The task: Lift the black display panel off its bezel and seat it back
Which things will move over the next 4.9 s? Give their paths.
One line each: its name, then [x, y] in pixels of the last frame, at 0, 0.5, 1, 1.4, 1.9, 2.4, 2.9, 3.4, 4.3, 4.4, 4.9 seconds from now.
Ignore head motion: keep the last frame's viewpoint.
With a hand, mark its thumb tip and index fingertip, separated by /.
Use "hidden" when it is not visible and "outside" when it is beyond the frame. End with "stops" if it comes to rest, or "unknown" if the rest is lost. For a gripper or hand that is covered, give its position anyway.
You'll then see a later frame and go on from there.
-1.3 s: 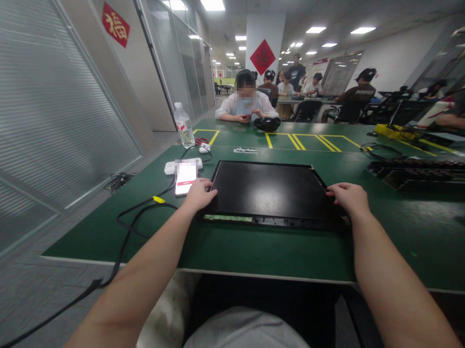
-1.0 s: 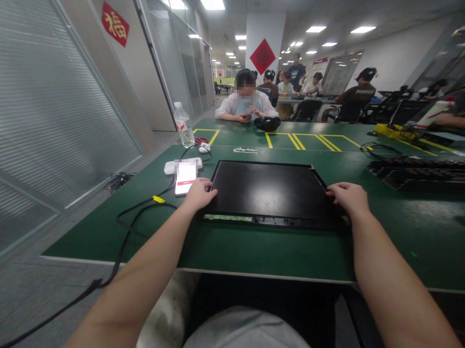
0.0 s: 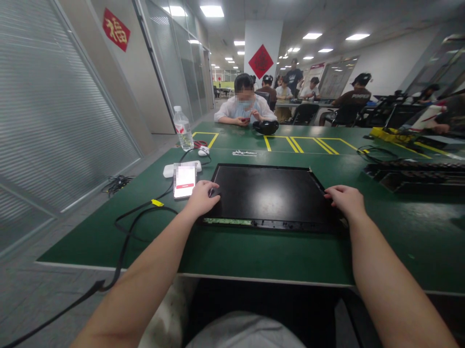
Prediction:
left hand: [217, 196]/[218, 189] [233, 214]/[238, 201] [233, 217]/[240, 207] [234, 218]/[241, 212] [235, 217]/[237, 219] [222, 194]/[226, 194] [207, 194]/[214, 190] [203, 196]/[215, 189] [212, 186]/[208, 177] [212, 187]/[208, 177] [214, 183]/[210, 177]

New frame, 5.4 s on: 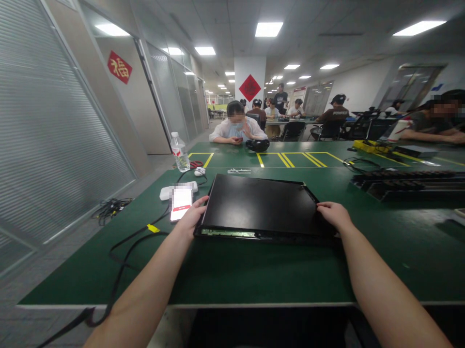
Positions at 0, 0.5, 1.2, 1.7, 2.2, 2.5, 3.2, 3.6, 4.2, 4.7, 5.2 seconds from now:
black display panel: [262, 204] [262, 205] [262, 206] [261, 205] [260, 203] [260, 200] [261, 195] [265, 189] [290, 184] [342, 185] [346, 187]
left hand: [215, 205]/[209, 197] [213, 205]/[212, 199] [219, 205]/[215, 202] [217, 205]/[215, 200] [210, 198]/[210, 198] [215, 201]/[213, 195] [211, 198]/[210, 190] [199, 195]/[199, 192] [211, 199]/[209, 195] [238, 236]/[241, 224] [242, 244]/[242, 239]
right hand: [318, 208]/[315, 208] [318, 208]/[315, 208] [317, 208]/[314, 208] [316, 208]/[314, 208] [315, 208]/[313, 208] [313, 208]/[311, 206] [320, 199]/[321, 201] [334, 190]/[316, 192] [347, 194]/[341, 187] [357, 198]/[372, 197] [352, 200]/[371, 198]

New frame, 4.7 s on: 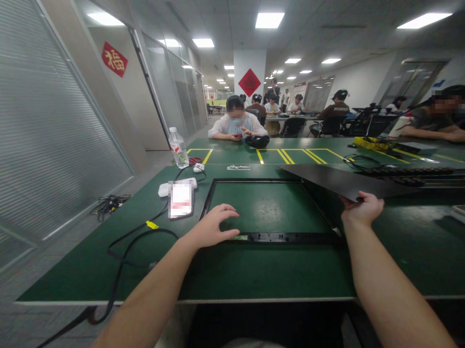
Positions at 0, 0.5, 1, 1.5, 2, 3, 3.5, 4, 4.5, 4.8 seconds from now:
black display panel: [343, 182] [346, 184] [344, 184] [342, 184] [340, 184] [293, 183] [265, 191] [260, 194] [263, 188] [266, 191]
left hand: [238, 232]/[241, 220] [242, 240]/[242, 235] [241, 248]/[242, 234] [241, 248]/[243, 235] [242, 248]/[242, 235] [216, 198]/[213, 194] [211, 194]/[210, 194] [206, 197]/[204, 193] [209, 194]/[201, 187] [213, 196]/[205, 189]
right hand: [357, 195]/[372, 194] [352, 197]/[372, 195] [348, 198]/[364, 197] [342, 198]/[358, 198] [341, 198]/[357, 197] [341, 191]/[343, 185] [329, 194]/[324, 184] [313, 203]/[307, 192] [311, 198]/[312, 192] [310, 197]/[315, 190]

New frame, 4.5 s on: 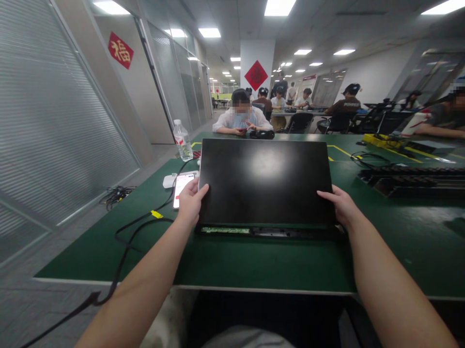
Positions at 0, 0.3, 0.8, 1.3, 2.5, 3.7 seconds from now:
black display panel: [266, 182] [269, 185] [270, 184] [270, 186] [267, 189] [266, 193]
left hand: [212, 185]/[204, 178] [215, 187]/[208, 181] [215, 188]/[206, 183] [218, 190]/[209, 184] [224, 197]/[211, 186] [226, 200]/[216, 188]
right hand: [314, 193]/[316, 188] [314, 192]/[319, 186] [316, 191]/[321, 184] [314, 193]/[319, 186] [311, 198]/[321, 185] [309, 201]/[314, 189]

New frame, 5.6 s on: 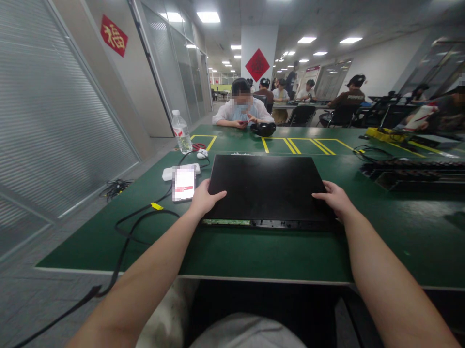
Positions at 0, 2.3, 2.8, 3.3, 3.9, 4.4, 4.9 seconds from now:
left hand: [227, 194]/[217, 181] [215, 186]/[215, 172] [205, 180]/[211, 175] [211, 191]/[214, 175] [217, 191]/[212, 177] stops
right hand: [310, 195]/[315, 183] [313, 192]/[315, 185] [313, 183]/[312, 190] [314, 184]/[310, 189] [315, 182]/[310, 189] [310, 191]/[314, 191] [309, 194]/[315, 193]

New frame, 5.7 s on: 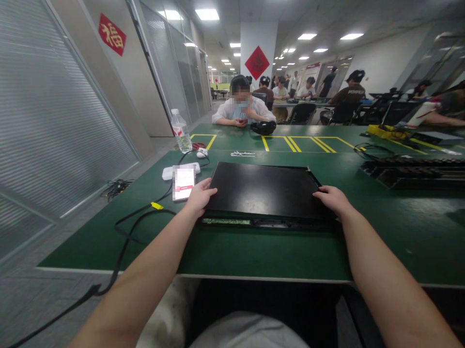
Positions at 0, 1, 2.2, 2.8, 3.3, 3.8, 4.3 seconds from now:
left hand: [219, 192]/[215, 178] [218, 190]/[215, 176] [218, 188]/[216, 177] [220, 195]/[218, 187] [218, 198]/[216, 191] [218, 199]/[219, 193] [235, 211]/[238, 198]

